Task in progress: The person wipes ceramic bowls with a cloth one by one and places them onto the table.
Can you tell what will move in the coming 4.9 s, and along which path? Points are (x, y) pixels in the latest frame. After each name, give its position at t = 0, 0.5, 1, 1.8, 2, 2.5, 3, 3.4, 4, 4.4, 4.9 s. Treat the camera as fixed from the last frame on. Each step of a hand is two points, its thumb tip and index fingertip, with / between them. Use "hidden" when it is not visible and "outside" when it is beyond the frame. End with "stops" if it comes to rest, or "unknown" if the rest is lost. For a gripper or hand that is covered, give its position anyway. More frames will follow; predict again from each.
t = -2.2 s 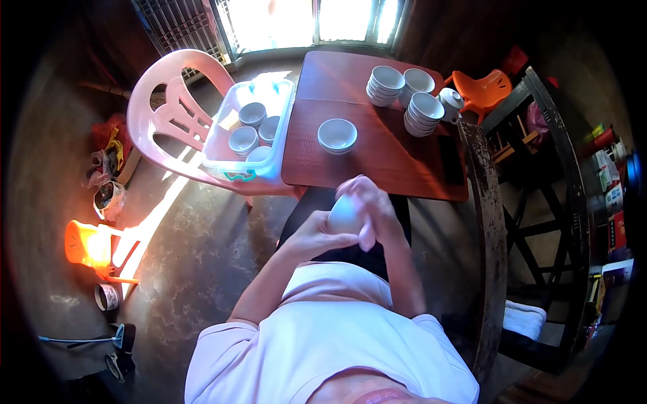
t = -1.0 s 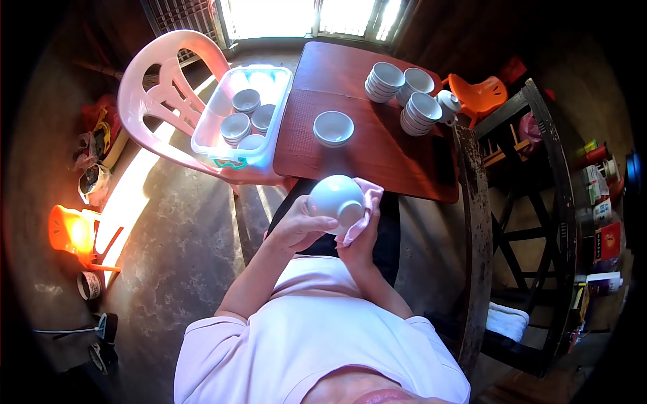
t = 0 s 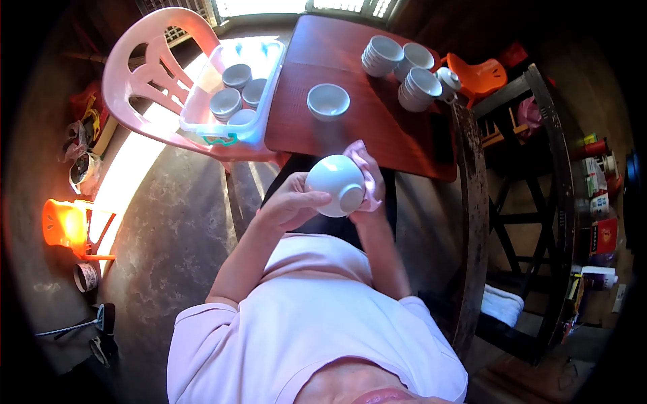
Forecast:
white ceramic bowl: (336, 186) (334, 198) (337, 215) (333, 172) (325, 191) (331, 201) (338, 207) (329, 172) (308, 153) (305, 153) (308, 163)
pink cloth: (367, 177) (357, 178) (348, 200) (360, 166) (345, 181) (347, 182) (348, 188) (360, 166) (331, 170) (332, 169) (326, 162)
left hand: (326, 199)/(339, 185) (330, 219)/(337, 206) (326, 198)/(340, 184) (330, 202)/(332, 185) (320, 202)/(329, 185) (314, 205)/(328, 185) (316, 202)/(332, 180) (314, 189)/(326, 166) (302, 164)/(307, 150) (297, 159)/(307, 148) (311, 185)/(314, 174)
right hand: (366, 155)/(350, 161) (353, 167)/(341, 174) (333, 177)/(321, 172) (363, 154)/(352, 148) (344, 154)/(334, 160) (340, 157)/(330, 170) (338, 168)/(329, 172) (364, 151)/(347, 152) (328, 176)/(338, 150) (314, 189)/(317, 169) (312, 179)/(312, 165)

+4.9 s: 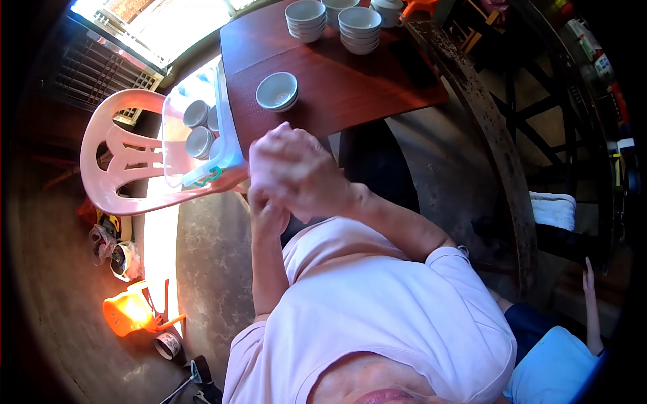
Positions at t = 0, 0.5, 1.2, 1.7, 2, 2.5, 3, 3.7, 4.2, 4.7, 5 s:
white ceramic bowl: (269, 167) (302, 156) (279, 166) (274, 169) (275, 176) (272, 178) (262, 175) (269, 177) (263, 188) stops
pink cloth: (275, 162) (328, 140) (295, 141) (284, 205) (268, 211) (276, 208) (278, 208) (285, 212) (284, 209) (281, 196) (280, 213)
left hand: (281, 185)/(281, 173) (317, 190)/(316, 177) (243, 173)/(252, 157) (249, 162)/(276, 148) (251, 162)/(288, 156) (241, 165)/(281, 153) (241, 175)/(257, 151) (240, 168)/(267, 155) (248, 178)/(256, 150) (240, 172)/(259, 152) (240, 168)/(262, 156)
right hand: (269, 184)/(263, 172) (306, 128)/(285, 131) (293, 128)/(277, 136) (275, 200)/(273, 185) (279, 238)/(262, 202) (280, 218)/(265, 199) (273, 204)/(267, 193) (280, 217)/(270, 200) (277, 215)/(274, 200) (276, 193)/(264, 193) (279, 226)/(272, 211)

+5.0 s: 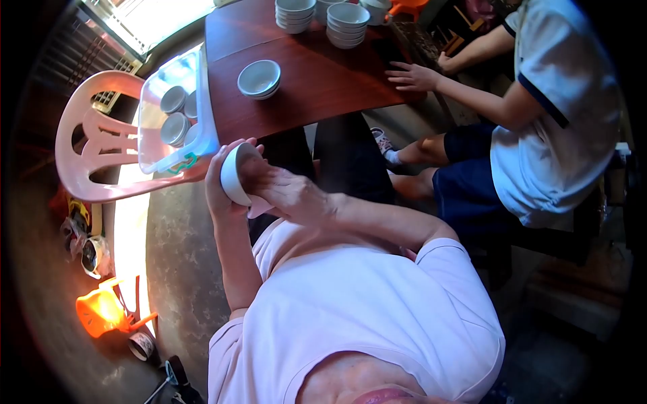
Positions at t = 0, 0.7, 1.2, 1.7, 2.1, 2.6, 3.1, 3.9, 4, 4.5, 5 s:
white ceramic bowl: (240, 174) (252, 155) (252, 152) (254, 163) (257, 165) (253, 162) (252, 165) (261, 148) (263, 151) (265, 165) (264, 150)
pink cloth: (259, 198) (260, 186) (251, 181) (257, 198) (263, 200) (260, 195) (263, 194) (282, 167) (266, 185) (267, 202) (279, 175)
left hand: (220, 150)/(242, 139) (235, 156)/(247, 134) (251, 158)/(246, 142) (224, 151)/(244, 140) (233, 146)/(252, 144) (231, 147)/(251, 139) (227, 146)/(248, 135) (226, 150)/(253, 127) (221, 146)/(255, 135) (241, 151)/(267, 135) (277, 159)/(261, 125)
right hand: (257, 211)/(251, 195) (259, 197)/(256, 181) (259, 175)/(243, 174) (261, 206)/(247, 183) (264, 210)/(247, 178) (262, 202)/(253, 177) (263, 202)/(252, 182) (277, 166)/(271, 155) (267, 189)/(259, 173) (268, 202)/(260, 186) (277, 166)/(270, 159)

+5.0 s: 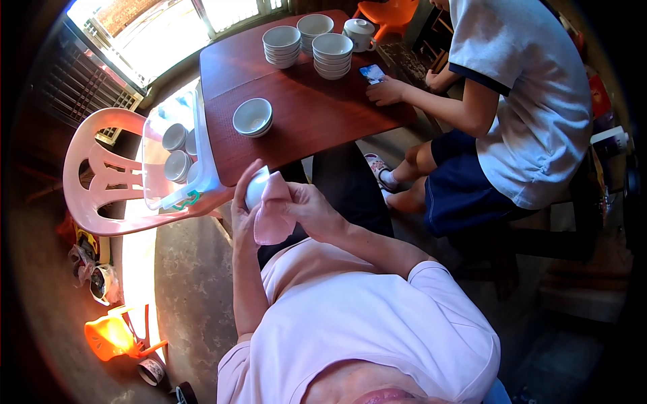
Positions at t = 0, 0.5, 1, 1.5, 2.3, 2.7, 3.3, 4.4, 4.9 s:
white ceramic bowl: (259, 189) (256, 197) (255, 196) (256, 197) (249, 197) (248, 208) (254, 184) (246, 201) (264, 179)
pink cloth: (274, 211) (272, 211) (268, 236) (264, 234) (271, 229) (271, 212) (274, 218) (257, 226) (271, 207)
left hand: (271, 197)/(255, 164) (255, 199)/(255, 174) (251, 196)/(251, 176) (240, 194)/(250, 175) (247, 197)/(248, 178) (230, 190)/(247, 178) (241, 190)/(247, 165) (219, 190)/(247, 176) (254, 192)/(256, 171)
right hand: (271, 203)/(264, 197) (265, 210)/(259, 209) (267, 223)/(261, 222) (261, 231)/(256, 219) (266, 212)/(256, 210) (259, 242)/(254, 234) (265, 219)/(259, 205) (254, 232)/(248, 222) (273, 193)/(267, 184)

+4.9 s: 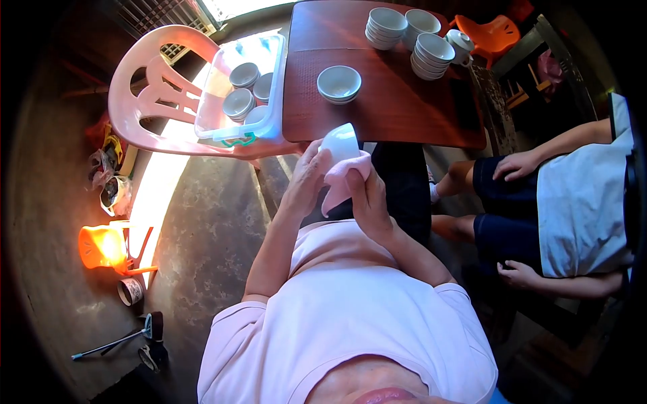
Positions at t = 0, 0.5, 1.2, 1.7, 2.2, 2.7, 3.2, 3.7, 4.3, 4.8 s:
white ceramic bowl: (340, 148) (352, 154) (358, 166) (374, 174) (379, 160) (332, 130) (234, 96) (237, 102) stops
pink cloth: (344, 180) (370, 170) (401, 135) (393, 149) (398, 161) (375, 165) (375, 168) (376, 165) stops
left hand: (330, 159)/(333, 137) (328, 153)/(342, 137) (343, 173)/(352, 153) (371, 198)/(375, 190) (381, 189)/(387, 176) (343, 160)/(345, 149) (226, 111)/(233, 110) (241, 129)/(251, 128) (244, 133)/(257, 129) (321, 90)/(326, 76)
right hand: (354, 167)/(345, 156) (385, 157)/(367, 145) (423, 128)/(404, 121) (384, 156)/(375, 144) (389, 144)/(371, 141) (398, 145)/(379, 142) (388, 149)/(375, 149) (389, 147)/(377, 145) (391, 148)/(380, 145) (401, 146)/(380, 144)

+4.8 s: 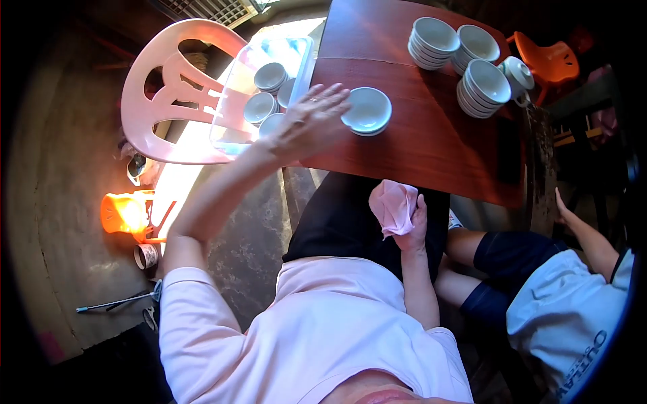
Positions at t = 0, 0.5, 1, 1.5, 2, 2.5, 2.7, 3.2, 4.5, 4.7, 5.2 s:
pink cloth: (393, 206) (420, 206) (425, 214) (342, 239) (369, 248) (394, 244) (418, 240) (400, 229) (377, 246) (377, 241) (378, 258)
white ceramic bowl: (366, 109) (368, 106) (393, 227) (355, 200) (364, 234) (378, 251) (384, 245) (379, 248) (365, 218) (359, 236) (349, 216)
left hand: (339, 122)/(346, 104) (367, 136)/(368, 132) (381, 239)/(385, 234) (341, 220)/(351, 216) (369, 252)/(377, 249) (367, 259)/(377, 252) (368, 260)/(380, 249) (370, 255)/(388, 240) (348, 240)/(370, 223) (355, 266)/(377, 241) (338, 238)/(352, 212)
right hand: (423, 195)/(401, 187) (466, 204)/(432, 184) (421, 205)/(402, 198) (344, 269)/(355, 219) (370, 233)/(372, 227) (412, 227)/(399, 235) (430, 213)/(411, 227) (407, 219)/(390, 201) (363, 257)/(385, 227) (378, 242)/(389, 198) (382, 258)/(389, 231)

